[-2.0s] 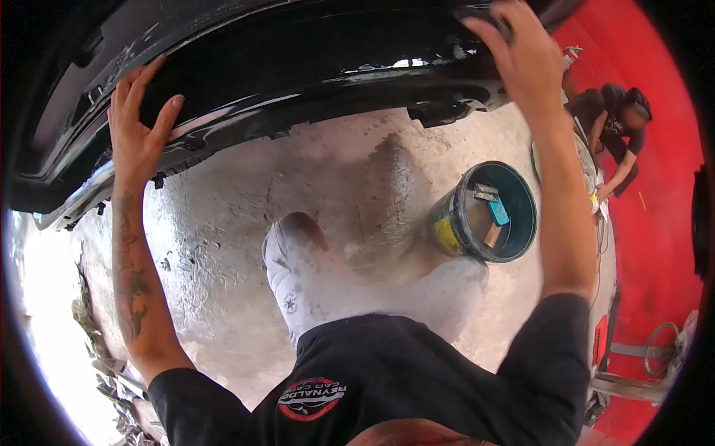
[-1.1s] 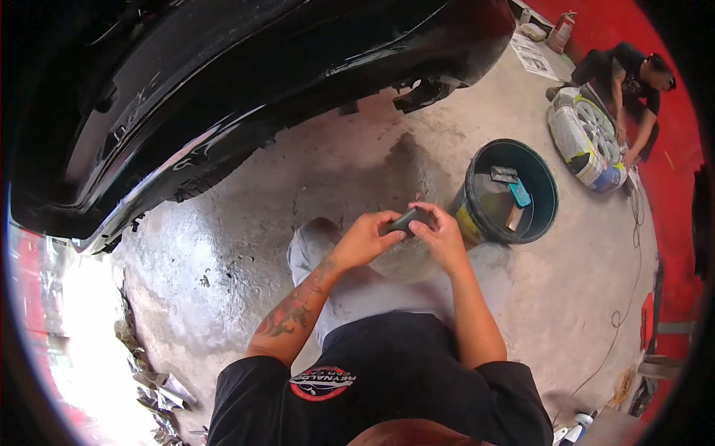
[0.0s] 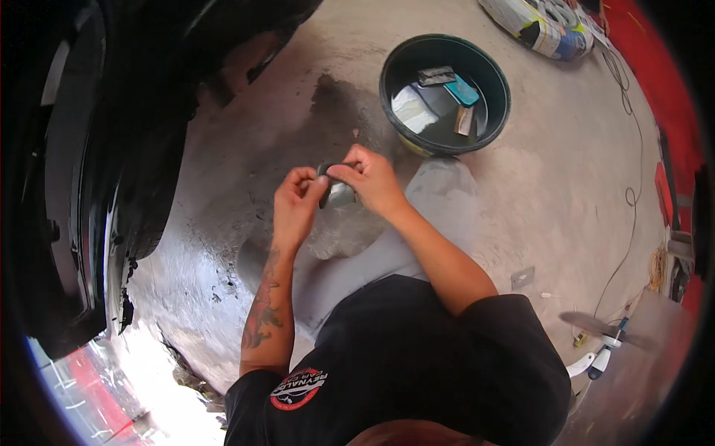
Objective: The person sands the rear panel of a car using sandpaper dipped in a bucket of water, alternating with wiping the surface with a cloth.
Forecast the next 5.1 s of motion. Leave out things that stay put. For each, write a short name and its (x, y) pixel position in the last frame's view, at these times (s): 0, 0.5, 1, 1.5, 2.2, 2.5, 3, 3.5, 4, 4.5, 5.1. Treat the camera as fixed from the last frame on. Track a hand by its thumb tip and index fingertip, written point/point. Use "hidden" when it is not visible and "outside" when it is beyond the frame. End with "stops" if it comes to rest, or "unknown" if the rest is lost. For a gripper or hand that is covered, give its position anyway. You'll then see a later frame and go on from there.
dark gray sandpaper piece: (327, 178) (340, 162) (339, 130) (392, 87) (112, 30) (110, 60) (111, 60) (100, 93) (106, 77) (89, 114) (83, 166)
left hand: (322, 176)/(321, 178) (349, 184)/(332, 142) (334, 124)/(338, 119) (378, 92)/(381, 92) (126, 13)/(112, 17) (117, 57)/(113, 47) (124, 56)/(113, 51) (113, 88)/(102, 83) (116, 81)/(107, 78) (100, 101)/(88, 102) (92, 145)/(84, 142)
right hand: (328, 168)/(345, 171) (329, 147)/(344, 150) (443, 98)/(444, 105) (416, 91)/(420, 80) (451, 118)/(454, 116) (451, 121)/(455, 118) (456, 121)/(458, 120) stops

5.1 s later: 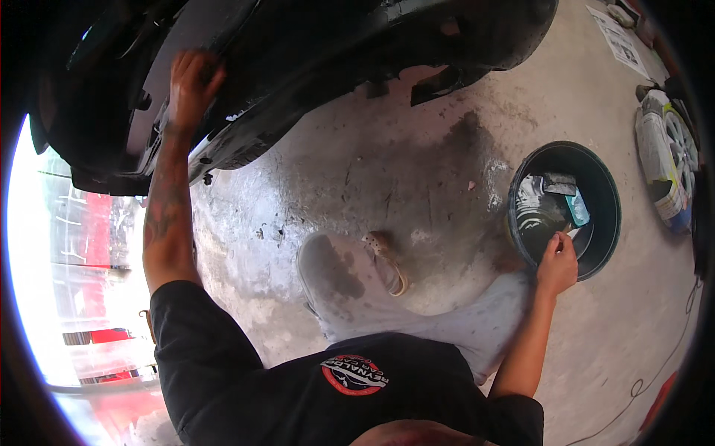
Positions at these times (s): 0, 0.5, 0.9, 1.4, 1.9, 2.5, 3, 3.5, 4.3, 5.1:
dark gray sandpaper piece: (208, 71) (212, 65) (187, 102) (206, 74) (225, 39) outside outside outside hidden (171, 136)
left hand: (226, 58)/(219, 51) (221, 61)/(217, 48) (190, 101)/(188, 86) (220, 61)/(215, 51) (246, 27)/(239, 16) outside outside outside outside (174, 133)/(173, 128)

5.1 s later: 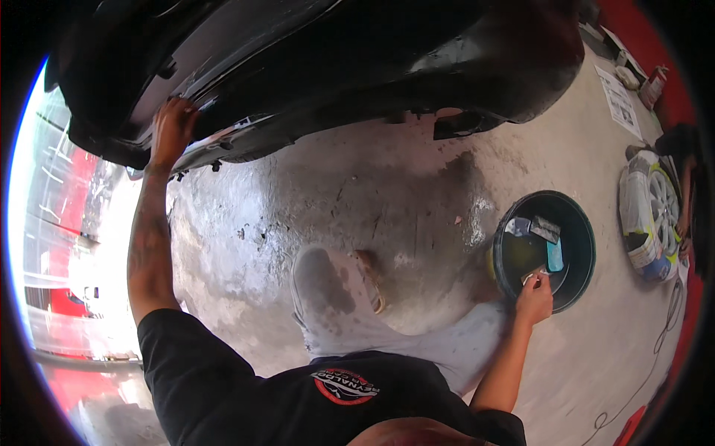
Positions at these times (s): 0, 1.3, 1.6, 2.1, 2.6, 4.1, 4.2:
dark gray sandpaper piece: (190, 111) (218, 104) (214, 88) (271, 50) (264, 58) (234, 69) (222, 78)
left hand: (194, 109)/(193, 104) (224, 99)/(229, 86) (218, 89)/(213, 82) (272, 61)/(274, 50) (268, 64)/(267, 57) (253, 54)/(251, 46) (241, 61)/(239, 54)

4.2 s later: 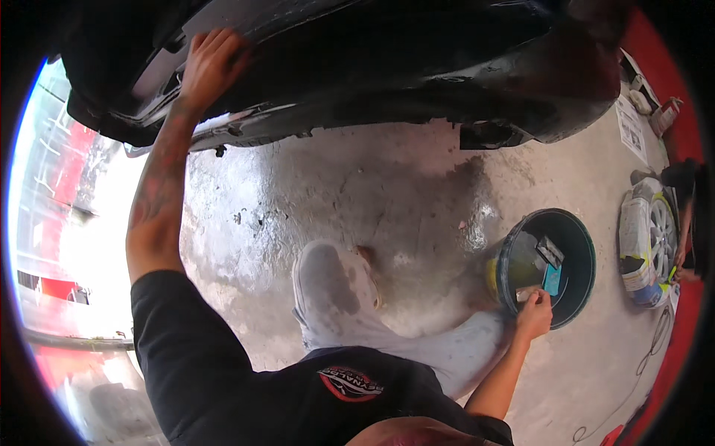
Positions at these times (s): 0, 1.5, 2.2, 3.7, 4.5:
dark gray sandpaper piece: (237, 56) (206, 81) (317, 50) (411, 24) hidden
left hand: (259, 40)/(259, 31) (204, 75)/(204, 69) (320, 46)/(315, 35) (392, 25)/(395, 18) (399, 14)/(400, 8)

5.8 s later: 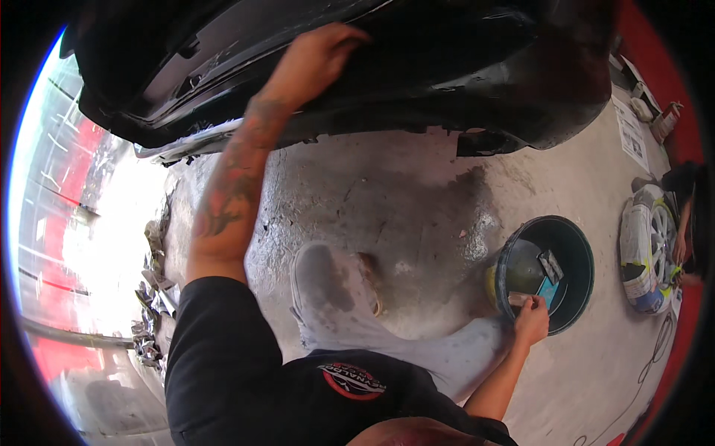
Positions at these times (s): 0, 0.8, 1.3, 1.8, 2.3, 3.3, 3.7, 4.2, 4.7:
dark gray sandpaper piece: (342, 48) (283, 129) (302, 155) (528, 177) (473, 253) (539, 261) (527, 274) (529, 108) (459, 89)
left hand: (348, 44)/(362, 34) (287, 132)/(291, 129) (305, 144)/(307, 140) (514, 176)/(521, 167) (486, 251)/(476, 246) (343, 45)/(336, 28) (345, 45)/(336, 30) (348, 46)/(334, 31) (349, 46)/(339, 26)
right hand: (530, 296)/(533, 296) (530, 294)/(533, 294) (528, 294)/(532, 294) (531, 293)/(534, 294) (459, 276)/(484, 263) (533, 270)/(538, 268) (524, 274)/(524, 271) (524, 121)/(544, 81) (443, 137)/(447, 90)

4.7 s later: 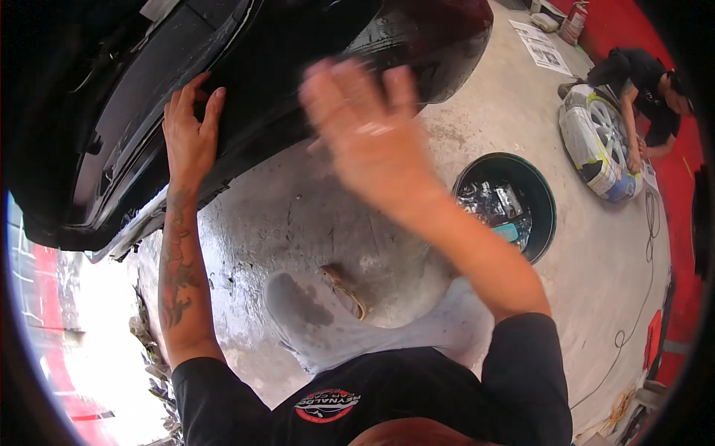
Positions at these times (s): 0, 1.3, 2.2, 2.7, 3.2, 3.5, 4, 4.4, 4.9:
dark gray sandpaper piece: (330, 84) (331, 77) (418, 99) (378, 107) (295, 131) (358, 75) (308, 99) (232, 132) (205, 131)
left hand: (219, 89)/(206, 73) (211, 90)/(192, 68) (208, 92)/(193, 69) (207, 91)/(192, 70) (207, 90)/(195, 71) (219, 101)/(217, 78) (261, 170)/(243, 125) (334, 228)/(326, 198) (411, 251)/(405, 219)
right hand: (333, 135)/(317, 90) (337, 116)/(333, 63) (380, 91)/(437, 82) (351, 111)/(400, 77) (297, 152)/(290, 112) (336, 114)/(348, 60) (340, 131)/(295, 90) (262, 166)/(224, 135) (198, 195)/(193, 152)

